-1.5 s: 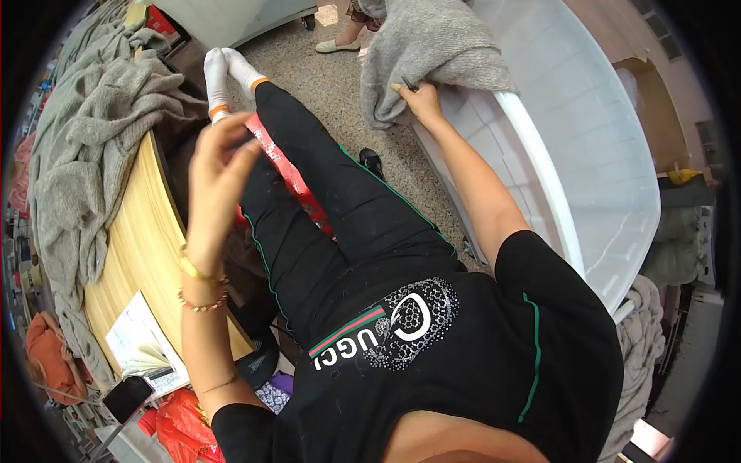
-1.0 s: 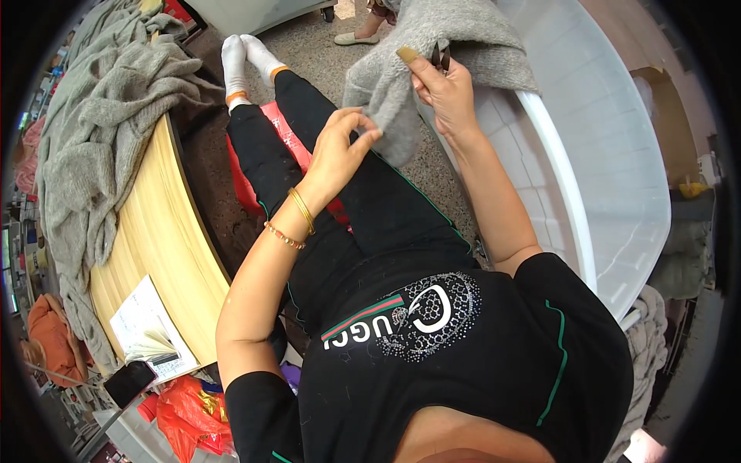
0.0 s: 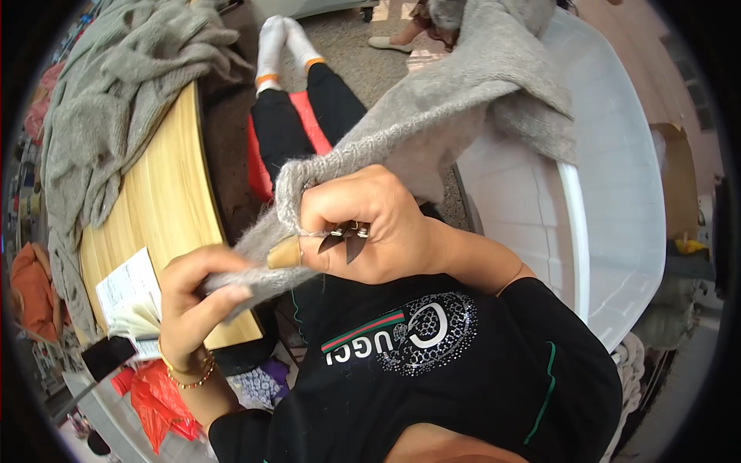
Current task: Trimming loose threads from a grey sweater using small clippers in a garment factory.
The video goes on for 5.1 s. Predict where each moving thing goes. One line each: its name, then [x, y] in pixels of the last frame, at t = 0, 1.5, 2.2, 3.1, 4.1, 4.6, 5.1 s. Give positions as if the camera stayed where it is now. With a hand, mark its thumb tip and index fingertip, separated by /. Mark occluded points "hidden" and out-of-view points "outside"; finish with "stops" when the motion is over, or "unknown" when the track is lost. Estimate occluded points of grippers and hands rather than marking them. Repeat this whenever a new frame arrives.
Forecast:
grey knit sweater with sparkly buttons: [434, 110] [425, 90] [432, 83] [413, 89] [401, 99] [402, 103] [412, 104]
small black thread clippers: [346, 237] [423, 104] [434, 102] [385, 133] [379, 155] [379, 141] [406, 131]
left hand: [242, 300]/[246, 273] [337, 144]/[353, 153] [362, 169]/[343, 147] [333, 143]/[334, 139] [336, 148]/[338, 144] [321, 135]/[336, 136] [329, 139]/[352, 137]
right hand: [305, 250]/[329, 249] [397, 107]/[389, 109] [410, 99]/[402, 101] [386, 141]/[373, 122] [377, 164]/[360, 152] [377, 153]/[362, 138] [382, 143]/[379, 142]

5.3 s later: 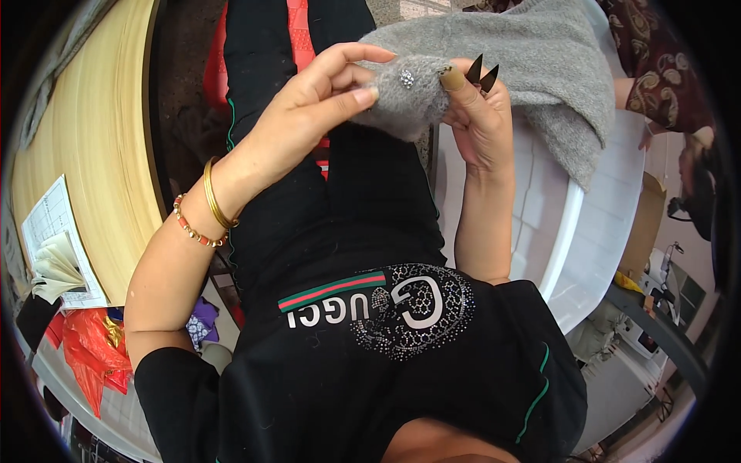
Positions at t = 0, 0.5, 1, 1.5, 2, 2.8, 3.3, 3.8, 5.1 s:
grey knit sweater with sparkly buttons: [509, 58] [504, 56] [494, 58] [482, 54] [485, 50] [499, 59] [506, 59] [495, 55] [492, 50]
small black thread clippers: [480, 78] [468, 83] [433, 74] [388, 94] [383, 84] [430, 62] [437, 66] [425, 68] [397, 93]
left hand: [379, 88]/[397, 62] [369, 75]/[379, 72] [349, 55]/[350, 54] [335, 42]/[343, 43] [339, 44]/[346, 46] [354, 59]/[374, 55] [368, 62]/[387, 57] [357, 64]/[365, 60] [340, 33]/[349, 32]
right hand: [444, 72]/[429, 70] [436, 80]/[423, 81] [413, 79]/[403, 69] [390, 103]/[373, 66] [389, 94]/[373, 62] [400, 67]/[403, 77] [408, 74]/[401, 75] [395, 79]/[390, 80] [401, 101]/[387, 63]

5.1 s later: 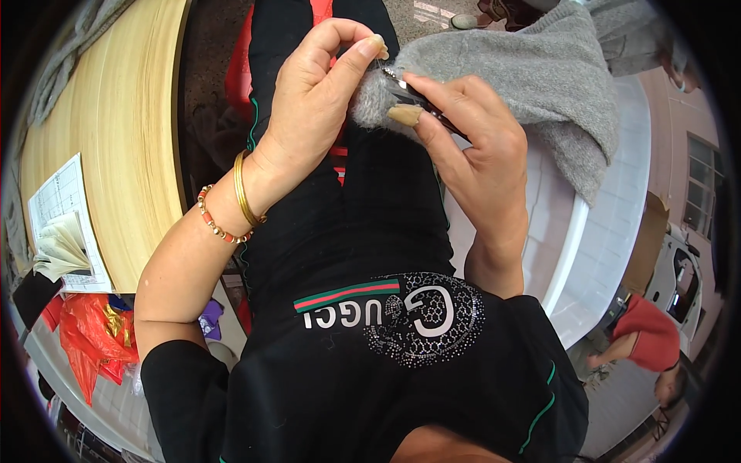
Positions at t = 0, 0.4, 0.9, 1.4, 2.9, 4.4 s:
grey knit sweater with sparkly buttons: [509, 69] [508, 74] [527, 80] [529, 95] hidden hidden
small black thread clippers: [423, 104] [413, 97] [442, 104] [541, 134] [485, 428] hidden
left hand: [374, 44]/[381, 44] [380, 52]/[383, 52] [357, 45]/[362, 46] [333, 127]/[341, 104] unknown
right hand: [425, 112]/[415, 76] [424, 108]/[413, 77] [442, 112]/[446, 83] [541, 140]/[548, 137] [429, 448]/outside [512, 139]/[516, 125]

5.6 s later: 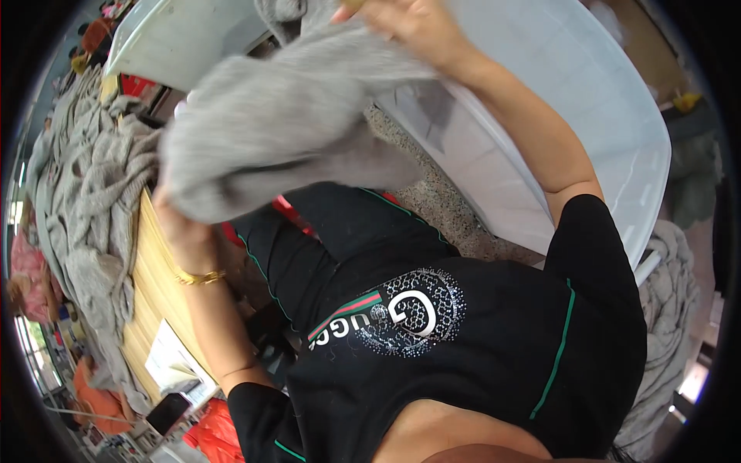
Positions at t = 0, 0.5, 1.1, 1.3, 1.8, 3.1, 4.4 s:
grey knit sweater with sparkly buttons: [284, 122] [182, 176] [334, 181] [313, 229] [302, 208] [308, 237] [297, 219]
small black thread clippers: hidden hidden [224, 283] [249, 341] [312, 280] [309, 178] hidden
left hand: [173, 169]/[186, 141] [67, 245]/[56, 224] [216, 216]/[228, 211] [304, 181]/[298, 174] [217, 204]/[224, 183] [258, 234]/[258, 229] [249, 211]/[244, 194]
right hand: [350, 23]/[341, 21] [352, 62]/[336, 52] [243, 312]/[234, 315] [270, 361]/[258, 369] [333, 304]/[300, 296] [307, 197]/[310, 192] [297, 209]/[292, 207]

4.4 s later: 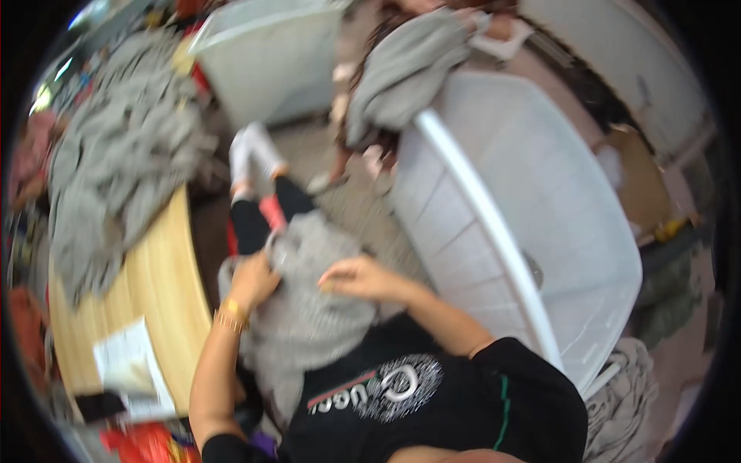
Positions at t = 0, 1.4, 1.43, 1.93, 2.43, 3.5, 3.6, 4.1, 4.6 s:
grey knit sweater with sparkly buttons: [307, 295] [330, 327] [331, 328] [305, 321] [302, 318] [299, 328] stops
small black thread clippers: hidden [387, 263] [389, 266] [387, 277] [383, 280] [373, 297] stops
left hand: [272, 270]/[271, 253] [340, 309]/[338, 304] [340, 308]/[339, 303] [361, 309]/[355, 298] [360, 303]/[356, 296] [344, 297]/[347, 297] [342, 297]/[346, 297] [349, 297]/[347, 297] [350, 299]/[348, 299]
right hand: [329, 289]/[323, 285] [381, 271]/[370, 271] [380, 274]/[370, 275] [377, 280]/[368, 290] [375, 286]/[361, 280] [367, 303]/[358, 294] [368, 306]/[359, 294] [370, 305]/[364, 295] [369, 303]/[366, 295]

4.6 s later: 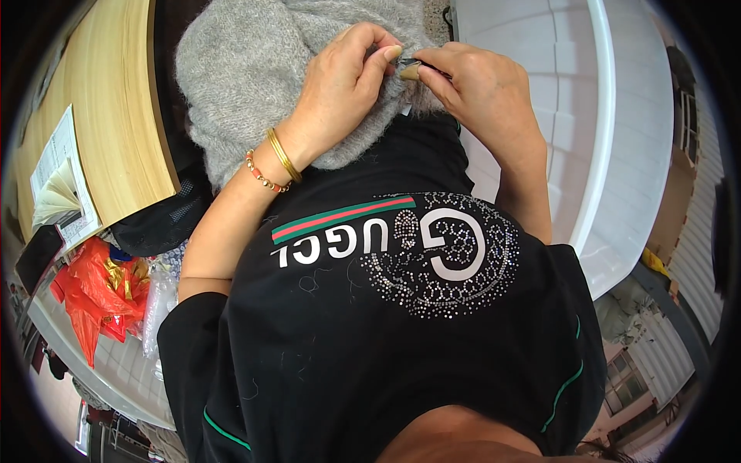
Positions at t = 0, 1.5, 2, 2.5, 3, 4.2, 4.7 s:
grey knit sweater with sparkly buttons: [284, 79] [341, 46] [324, 14] [334, 40] [326, 45] [307, 43] [298, 43]
small black thread clippers: [425, 66] outside outside outside outside outside outside
left hand: [394, 51]/[389, 51] [372, 16]/[370, 3] [378, 32]/[383, 24] [338, 22]/[333, 9] [333, 4]/outside [299, 10]/outside [270, 36]/[247, 17]
right hand: [422, 71]/[420, 58] outside outside outside outside outside outside

